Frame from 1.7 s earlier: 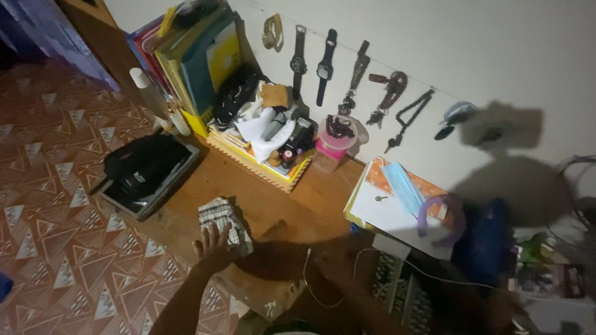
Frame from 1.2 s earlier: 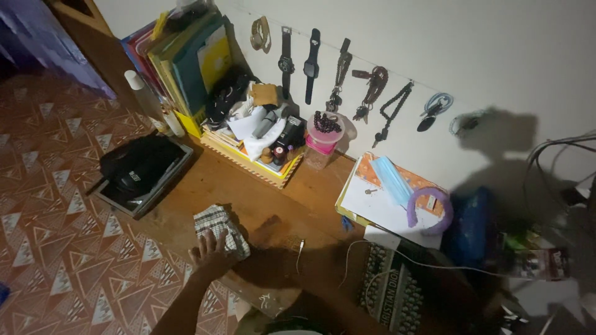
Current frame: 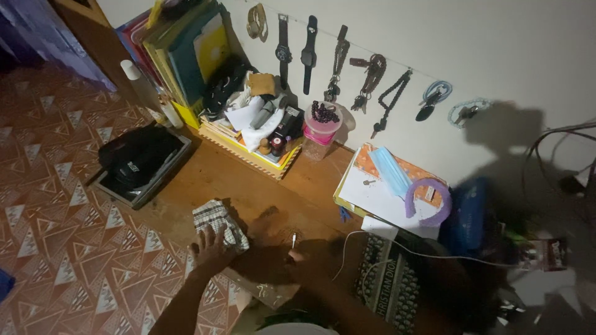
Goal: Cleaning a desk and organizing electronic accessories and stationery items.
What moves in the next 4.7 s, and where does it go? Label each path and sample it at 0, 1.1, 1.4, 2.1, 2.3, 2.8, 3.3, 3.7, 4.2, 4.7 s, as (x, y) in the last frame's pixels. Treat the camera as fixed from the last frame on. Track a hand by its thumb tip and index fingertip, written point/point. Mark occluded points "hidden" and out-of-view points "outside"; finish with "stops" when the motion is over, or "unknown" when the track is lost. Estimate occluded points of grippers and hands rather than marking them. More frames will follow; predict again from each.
crumpled white tissue: hidden (334, 188) (342, 146) hidden hidden hidden hidden (339, 185) hidden hidden
left hand: (238, 247)/(223, 224) (240, 253)/(222, 224) (244, 254)/(223, 222) (243, 258)/(223, 225) (243, 259)/(223, 225) (245, 258)/(223, 225) stops
right hand: (285, 264)/(287, 258) (328, 171)/(329, 169) (338, 134)/(339, 132) (341, 114)/(341, 110) (340, 114)/(340, 111) (341, 114)/(340, 112) (345, 115)/(346, 113) (337, 167)/(334, 166) (298, 241)/(305, 240) (292, 250)/(300, 250)

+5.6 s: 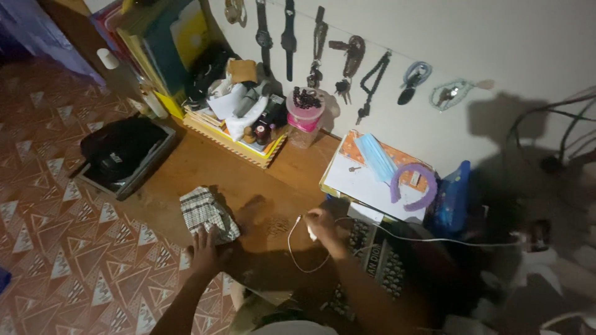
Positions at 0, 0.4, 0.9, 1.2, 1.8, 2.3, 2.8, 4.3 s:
white charger with cable: (382, 229) (382, 229) (382, 229) (429, 238) (457, 240) (581, 251) stops
crumpled white tissue: (312, 233) (335, 215) (346, 229) stops
left hand: (232, 251)/(213, 224) (237, 250)/(225, 225) (242, 248)/(238, 223) (246, 246)/(237, 222) (265, 231)/(263, 217) (347, 207)/(349, 197) (479, 219)/(475, 211) (565, 248)/(557, 249)
right hand: (304, 214)/(306, 218) (338, 211)/(340, 201) (359, 205)/(367, 195) (386, 214)/(388, 207) (480, 230)/(480, 223) outside outside outside

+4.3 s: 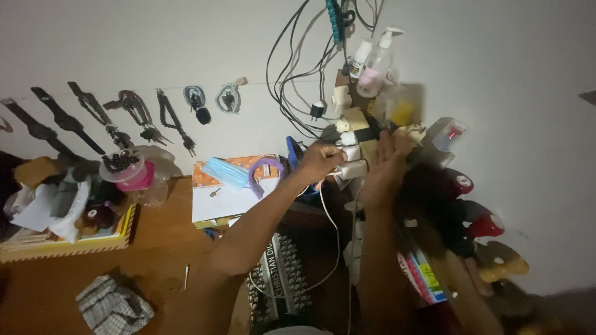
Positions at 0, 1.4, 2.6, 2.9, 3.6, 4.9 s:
white charger with cable: (351, 154) (251, 164) (199, 182) (201, 174) (206, 165) (199, 184)
left hand: (343, 157)/(343, 161) (240, 181)/(248, 183) (174, 176)/(184, 178) (183, 182)/(192, 183) (214, 205)/(222, 202) (178, 184)/(184, 187)
right hand: (406, 149)/(399, 132) (252, 168)/(248, 159) (205, 190)/(200, 176) (205, 181)/(209, 170) (211, 164)/(212, 162) (203, 191)/(205, 182)

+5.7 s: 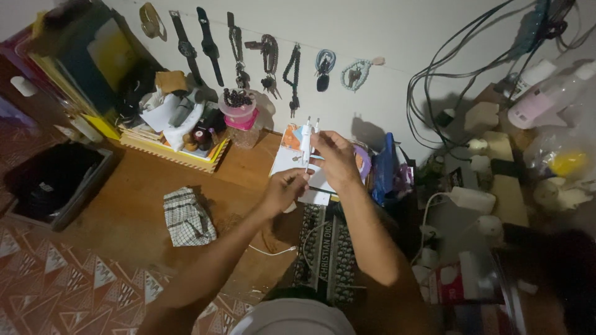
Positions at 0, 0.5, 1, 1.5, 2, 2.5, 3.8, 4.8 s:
white charger with cable: (308, 139) (302, 162) (303, 155) (313, 142) (310, 146) (298, 162) (301, 164) (290, 171)
left hand: (306, 176)/(313, 176) (290, 161)/(289, 155) (289, 153)/(291, 151) (307, 172)/(311, 173) (301, 172)/(305, 171) (283, 151)/(276, 148) (293, 187)/(296, 185) (274, 162)/(274, 155)
right hand: (316, 136)/(315, 137) (305, 163)/(302, 158) (301, 164)/(306, 156) (316, 140)/(319, 137) (323, 140)/(317, 141) (303, 163)/(303, 156) (311, 154)/(306, 156) (291, 177)/(292, 171)

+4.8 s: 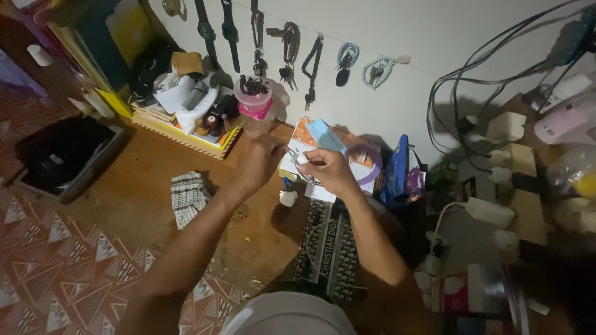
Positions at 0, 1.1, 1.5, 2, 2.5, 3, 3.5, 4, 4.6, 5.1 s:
white charger with cable: (301, 162) (303, 156) (301, 159) (295, 162) (281, 170) (271, 173) (233, 152) (168, 115) (134, 99) (88, 68)
left hand: (286, 151)/(286, 145) (298, 168)/(293, 149) (298, 169)/(297, 158) (290, 170)/(291, 159) (271, 170)/(268, 162) (259, 176)/(260, 173) (235, 166)/(227, 148) (170, 131)/(155, 106) (139, 112)/(124, 92) (89, 81)/(75, 63)
right hand: (301, 169)/(303, 163) (303, 158)/(310, 151) (302, 160)/(308, 153) (299, 164)/(302, 157) (292, 167)/(290, 157) (277, 170)/(274, 166) (239, 152)/(240, 150) (175, 114)/(179, 112) (146, 97)/(143, 93) (128, 68)/(131, 68)

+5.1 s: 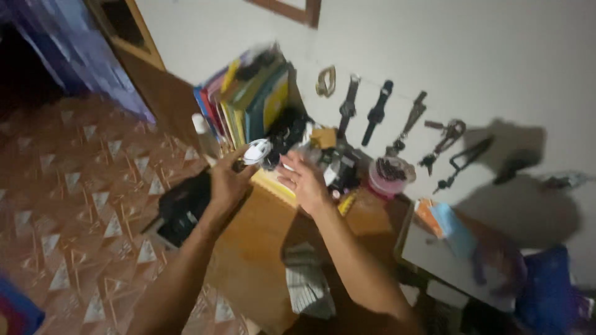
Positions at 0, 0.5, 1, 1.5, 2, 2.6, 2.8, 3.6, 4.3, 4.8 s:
white charger with cable: (258, 151) (200, 86) (216, 66) (224, 67) (228, 68) (233, 68) (235, 66) (227, 64) (225, 65) (232, 66)
left hand: (257, 164)/(248, 145) (202, 97)/(190, 80) (216, 77)/(208, 60) (227, 76)/(219, 63) (230, 73)/(219, 61) (225, 66)/(222, 61) (226, 65)/(222, 59) (227, 65)/(222, 62) (223, 71)/(218, 63) (234, 77)/(226, 71)
right hand: (297, 156)/(290, 150) (292, 127)/(285, 126) (299, 128)/(294, 129) (307, 131)/(301, 132) (308, 132)/(303, 133) (311, 134)/(306, 134) (312, 134)/(306, 135) stops

